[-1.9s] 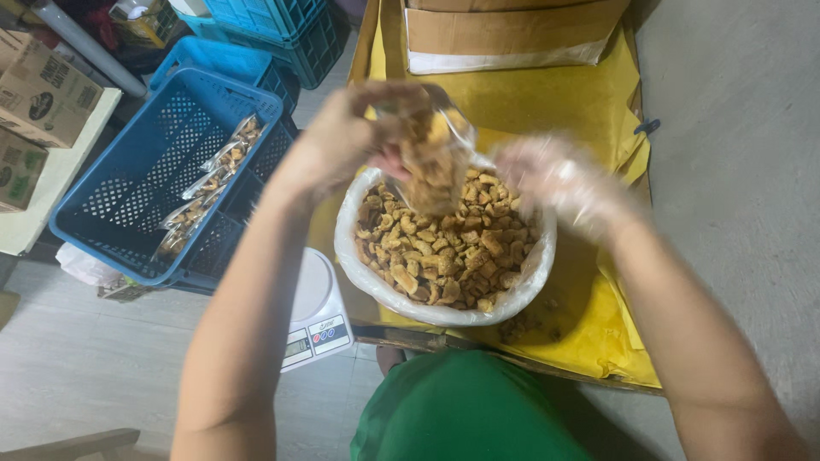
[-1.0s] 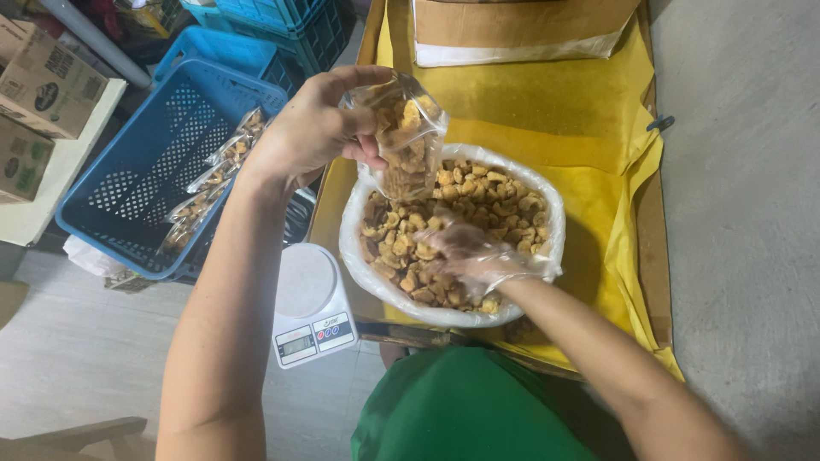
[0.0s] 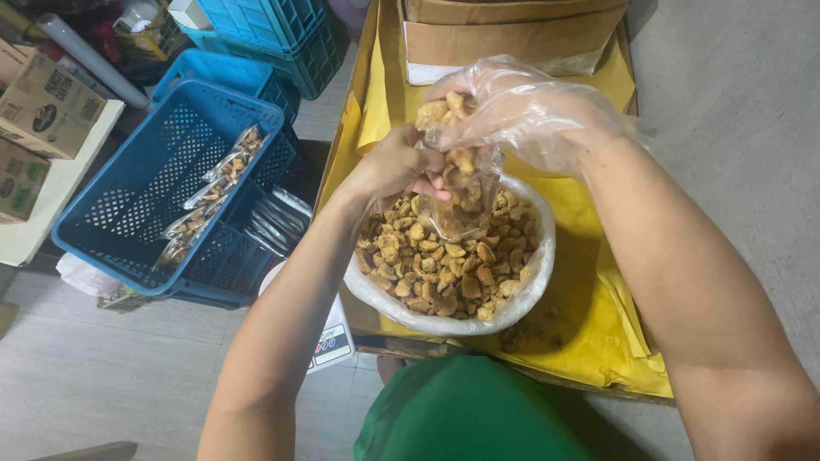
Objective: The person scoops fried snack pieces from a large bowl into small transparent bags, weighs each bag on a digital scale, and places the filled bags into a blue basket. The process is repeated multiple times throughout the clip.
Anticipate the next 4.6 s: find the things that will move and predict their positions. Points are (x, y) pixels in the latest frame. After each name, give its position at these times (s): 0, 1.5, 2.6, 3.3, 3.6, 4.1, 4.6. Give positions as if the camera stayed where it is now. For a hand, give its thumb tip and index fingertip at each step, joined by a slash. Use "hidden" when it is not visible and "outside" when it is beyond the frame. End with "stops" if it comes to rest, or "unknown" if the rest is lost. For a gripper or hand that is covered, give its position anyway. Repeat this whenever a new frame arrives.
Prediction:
clear pouch filled with snacks: (461, 190) (441, 176) (263, 283) (238, 293) stops
handful of fried snack pieces: (443, 115) (511, 150) hidden hidden hidden hidden hidden
left hand: (445, 164)/(451, 139) (416, 159)/(437, 126) (225, 280)/(226, 256) (136, 376)/(108, 375) (125, 370)/(10, 372) (155, 309)/(94, 275) (151, 349)/(102, 316)
right hand: (439, 150)/(423, 112) (529, 128)/(514, 121) (465, 256)/(451, 244) (469, 255)/(459, 242) (467, 252)/(461, 245) (426, 224)/(423, 223) (198, 284)/(171, 267)

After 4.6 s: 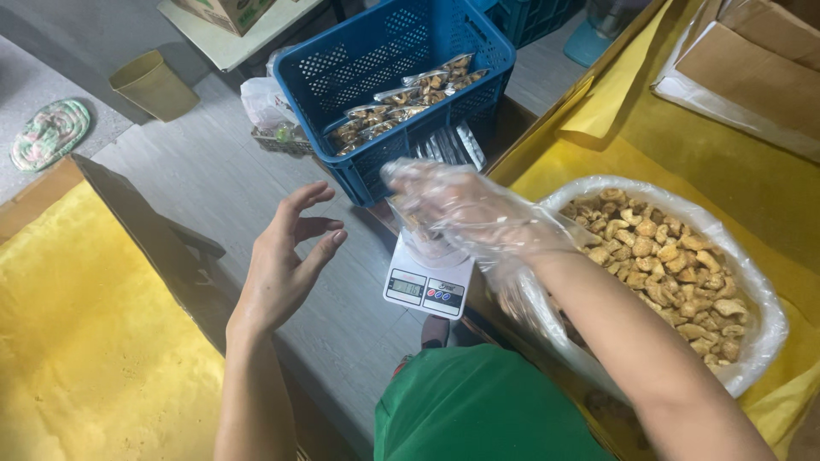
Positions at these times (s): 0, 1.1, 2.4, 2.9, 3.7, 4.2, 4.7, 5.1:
clear pouch filled with snacks: (427, 224) (650, 119) (580, 370) (578, 382) (572, 400) (389, 183) (323, 103) (334, 144)
left hand: (344, 235)/(323, 183) (697, 23)/(658, 24) (587, 286)/(593, 258) (591, 295)/(584, 280) (494, 310)/(468, 279) (354, 166)/(371, 157) (336, 121)/(338, 108) (343, 162)/(340, 147)
right hand: (412, 202)/(395, 172) (615, 230)/(590, 199) (628, 302)/(614, 290) (619, 302)/(601, 288) (585, 312)/(566, 296) (514, 192)/(502, 185) (413, 174)/(418, 176) (431, 206)/(437, 205)

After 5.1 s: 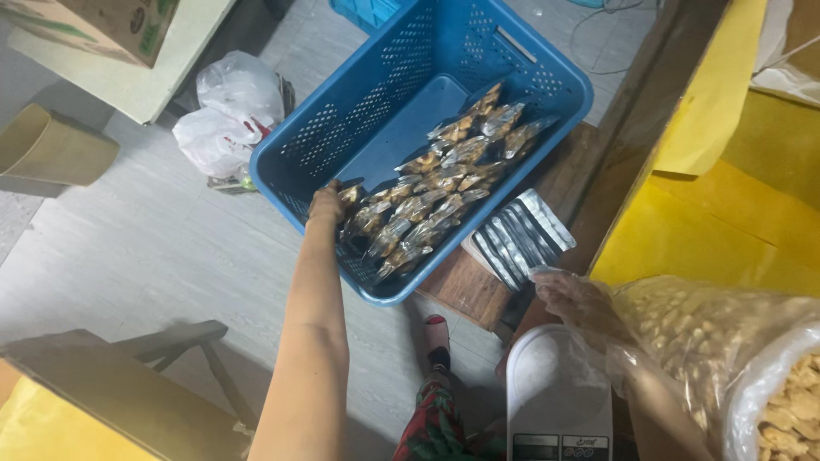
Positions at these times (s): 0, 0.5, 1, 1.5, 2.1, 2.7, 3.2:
empty clear silver-backed pouch: hidden hidden hidden (484, 236) (806, 359) outside outside
left hand: (352, 203)/(340, 182) (349, 169)/(336, 146) (482, 240)/(464, 231) (481, 237)/(478, 235) outside outside outside
right hand: (541, 293)/(534, 274) (585, 309)/(577, 292) (670, 340)/(662, 321) (786, 397)/(767, 362) outside outside outside

